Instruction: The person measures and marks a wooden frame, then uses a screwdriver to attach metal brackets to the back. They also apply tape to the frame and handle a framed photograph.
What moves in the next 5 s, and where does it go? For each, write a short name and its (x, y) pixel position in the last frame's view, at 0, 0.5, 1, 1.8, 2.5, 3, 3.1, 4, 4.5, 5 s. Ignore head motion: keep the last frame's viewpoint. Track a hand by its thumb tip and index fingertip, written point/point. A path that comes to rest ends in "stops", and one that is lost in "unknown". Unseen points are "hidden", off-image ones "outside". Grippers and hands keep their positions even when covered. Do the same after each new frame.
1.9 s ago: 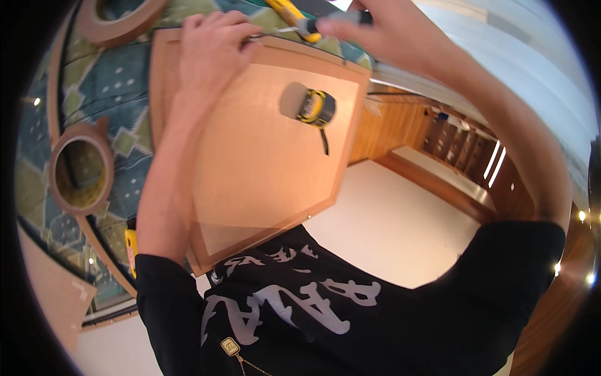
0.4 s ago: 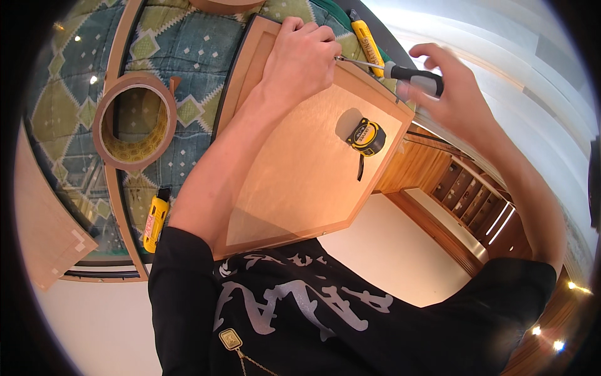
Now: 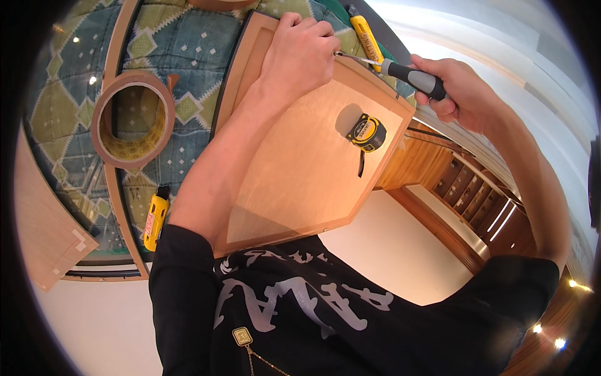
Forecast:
black and gray screwdriver: (396, 70) (394, 71) (395, 66) (386, 60) (384, 69) (384, 62) (389, 66) (340, 242) stops
left hand: (329, 51)/(330, 50) (329, 50)/(332, 49) (330, 50)/(332, 48) (330, 50)/(331, 48) (328, 54)/(328, 52) (327, 50)/(325, 49) (328, 50)/(326, 50) (316, 225)/(319, 219) (311, 222)/(316, 218) (312, 220)/(312, 217)
right hand: (407, 76)/(402, 50) (402, 70)/(400, 70) (406, 77)/(399, 49) (424, 74)/(404, 58) (398, 78)/(397, 58) (394, 70)/(394, 54) (396, 59)/(393, 62) (341, 249)/(343, 239) (340, 250)/(342, 239) (336, 250)/(337, 240)

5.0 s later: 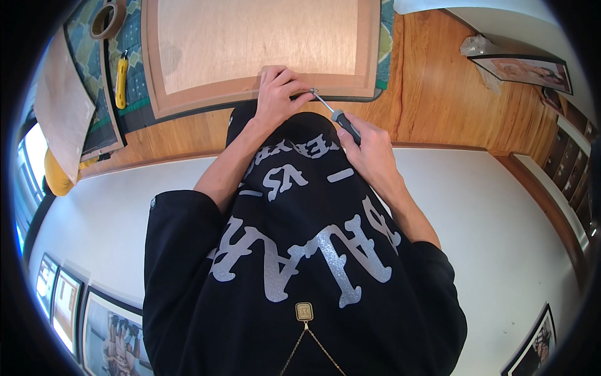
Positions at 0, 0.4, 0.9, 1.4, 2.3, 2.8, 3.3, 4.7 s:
black and gray screwdriver: (340, 118) (322, 104) (319, 104) (326, 104) (329, 86) (323, 79) (325, 82) (322, 100)
left hand: (310, 96)/(305, 89) (312, 99)/(308, 90) (318, 115)/(339, 102) (325, 100)/(347, 96) (335, 82)/(346, 65) (340, 80)/(348, 61) (321, 72)/(323, 61) (302, 74)/(313, 65)
right hand: (342, 131)/(346, 117) (327, 126)/(335, 120) (314, 109)/(327, 101) (330, 117)/(324, 105) (323, 92)/(325, 80) (320, 88)/(330, 73) (319, 89)/(323, 80) (333, 100)/(329, 99)

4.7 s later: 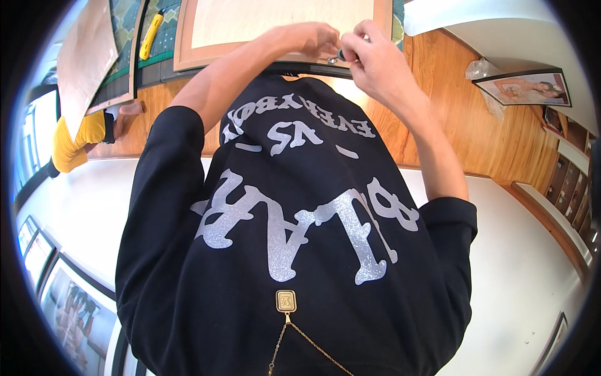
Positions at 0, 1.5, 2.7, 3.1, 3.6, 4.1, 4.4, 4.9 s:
black and gray screwdriver: (344, 54) (267, 52) (229, 46) (241, 50) (275, 68) (261, 76) (248, 87) (247, 86)
small metal bracket: hidden hidden (216, 61) (218, 69) (227, 72) (230, 71) (235, 72) (238, 72)
left hand: (322, 55)/(332, 49) (215, 52)/(218, 54) (209, 63)/(216, 61) (211, 75)/(217, 69) (226, 71)/(225, 69) (228, 72)/(225, 72) (232, 73)/(228, 70) (234, 73)/(230, 70)
right hand: (353, 56)/(351, 52) (263, 69)/(267, 59) (212, 67)/(231, 47) (214, 71)/(234, 57) (250, 81)/(268, 78) (257, 96)/(271, 76) (248, 106)/(257, 87) (245, 105)/(253, 85)

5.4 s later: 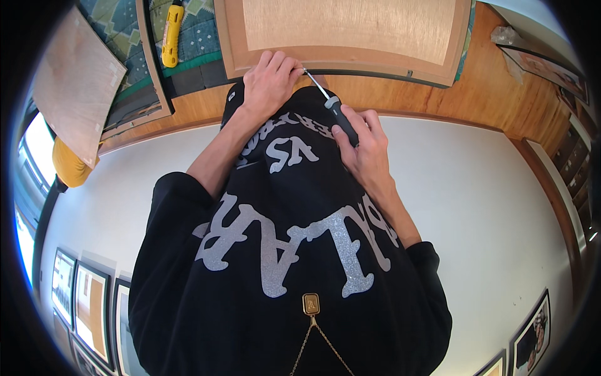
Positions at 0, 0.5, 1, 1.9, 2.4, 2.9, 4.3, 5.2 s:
black and gray screwdriver: (334, 106) (329, 100) (332, 98) (329, 93) (340, 94) (324, 95) (334, 86) (326, 82)
left hand: (300, 70)/(294, 70) (301, 70)/(296, 68) (304, 73)/(306, 64) (311, 74)/(310, 69) (313, 73)/(311, 69) (314, 73)/(312, 66) (308, 68)/(307, 63) (309, 66)/(306, 64)
right hand: (335, 129)/(342, 109) (332, 115)/(339, 100) (337, 103)/(345, 100) (338, 119)/(334, 95) (353, 93)/(345, 97) (330, 111)/(330, 88) (335, 88)/(345, 87) (334, 100)/(333, 80)

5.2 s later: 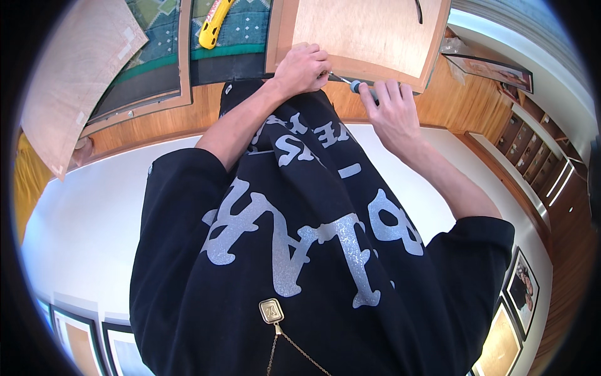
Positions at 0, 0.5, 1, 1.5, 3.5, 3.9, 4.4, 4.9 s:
right hand: (362, 101)/(364, 85) (371, 112)/(362, 88) (363, 101)/(370, 78) (364, 99)/(371, 84) (375, 104)/(365, 85) (356, 97)/(356, 81) (362, 98)/(356, 83) (365, 103)/(364, 85)

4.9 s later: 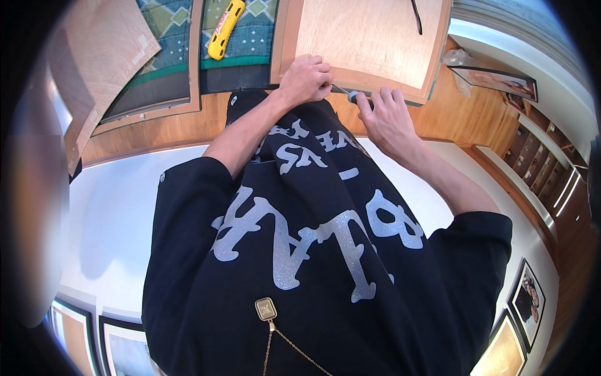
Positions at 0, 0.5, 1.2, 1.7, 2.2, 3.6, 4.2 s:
black and gray screwdriver: (354, 97) (379, 92) (384, 25) stops
yellow and black tape measure: hidden outside (429, 15) (422, 100) (410, 113) (439, 102) (370, 101)
left hand: (328, 85)/(323, 83) (325, 83)/(323, 76) (406, 20)/outside (405, 102)/(403, 85) (403, 118)/(381, 90) (392, 81)/(383, 78) (323, 95)/(317, 94)
right hand: (366, 114)/(365, 95) (380, 91)/(374, 92) (415, 46)/(410, 37) (410, 98)/(401, 88) (399, 114)/(396, 106) (419, 97)/(417, 87) (357, 109)/(350, 90)

